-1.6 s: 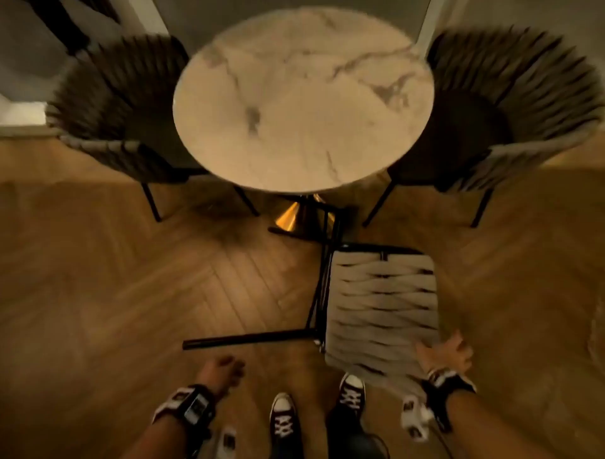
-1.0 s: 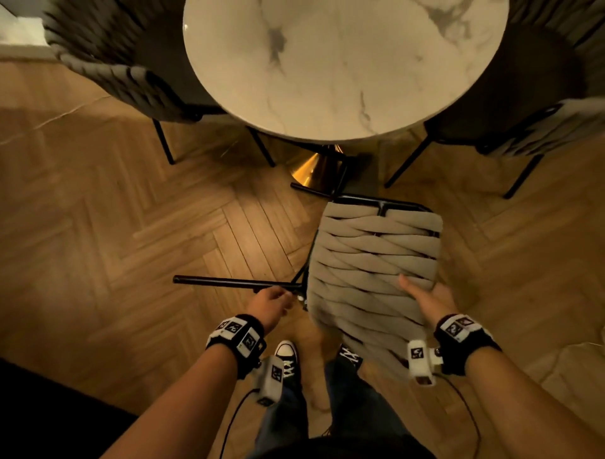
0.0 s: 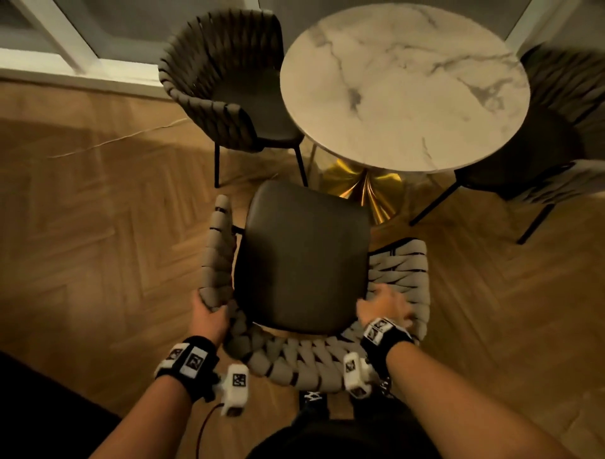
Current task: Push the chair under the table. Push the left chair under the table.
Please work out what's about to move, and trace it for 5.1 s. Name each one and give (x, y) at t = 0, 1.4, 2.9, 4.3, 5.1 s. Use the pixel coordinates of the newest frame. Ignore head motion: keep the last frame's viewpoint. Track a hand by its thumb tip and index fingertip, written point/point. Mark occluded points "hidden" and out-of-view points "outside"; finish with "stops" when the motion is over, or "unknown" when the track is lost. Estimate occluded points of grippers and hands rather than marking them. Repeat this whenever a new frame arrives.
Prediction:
grey woven armchair: (307, 279) (374, 275) (383, 232) (384, 223) (384, 223)
left hand: (231, 305)/(210, 287) (277, 292)/(297, 312) (309, 247)/(322, 262) (277, 250)/(281, 255) (107, 137)/(115, 146)
right hand: (359, 302)/(372, 292) (475, 354)/(453, 363) (479, 271)/(442, 289) (396, 243)/(397, 248) (210, 146)/(202, 145)

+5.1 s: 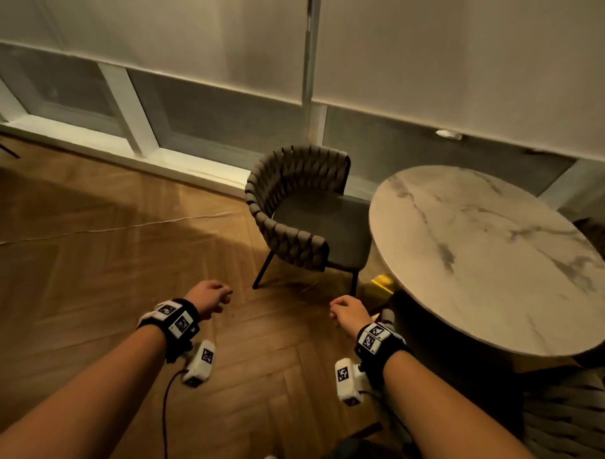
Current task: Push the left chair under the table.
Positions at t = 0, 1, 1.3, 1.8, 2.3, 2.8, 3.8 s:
grey woven armchair: (310, 213) (309, 200) (308, 196) (310, 193) (312, 195) (312, 196) (312, 201)
left hand: (229, 289)/(231, 296) (278, 230)/(277, 220) (277, 222)/(280, 218) (280, 218)/(283, 215) (282, 223)/(287, 217) (278, 226)/(286, 217) (288, 225)/(289, 221)
right hand: (332, 309)/(328, 309) (312, 243)/(312, 243) (311, 238)/(315, 239) (313, 232)/(316, 235) (317, 238)/(319, 239) stops

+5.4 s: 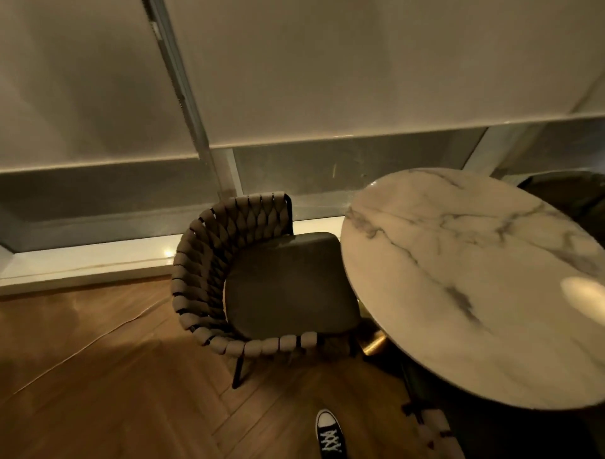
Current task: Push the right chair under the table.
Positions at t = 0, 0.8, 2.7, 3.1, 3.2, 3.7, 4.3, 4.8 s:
grey woven armchair: (567, 194) (567, 194) (567, 194) (567, 194) (567, 194) (567, 194) (560, 247) (544, 236)

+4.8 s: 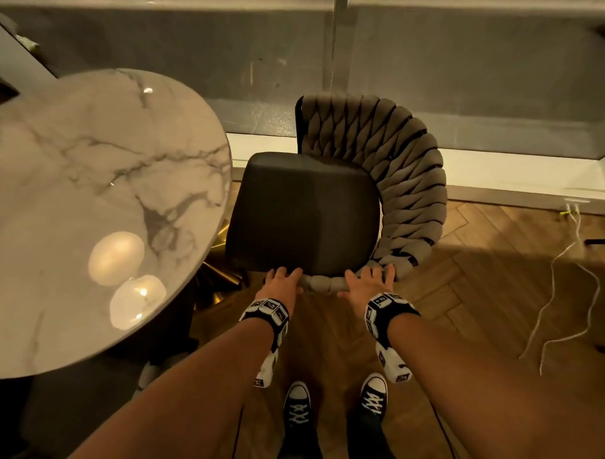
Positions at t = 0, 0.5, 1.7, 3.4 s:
grey woven armchair: (336, 201) (335, 205) (328, 226) (330, 221)
left hand: (299, 288)/(299, 270) (301, 293)/(300, 276) (293, 324)/(295, 301) (290, 320)/(292, 301)
right hand: (340, 290)/(349, 271) (380, 270)/(428, 259) (378, 303)/(425, 282) (375, 296)/(420, 277)

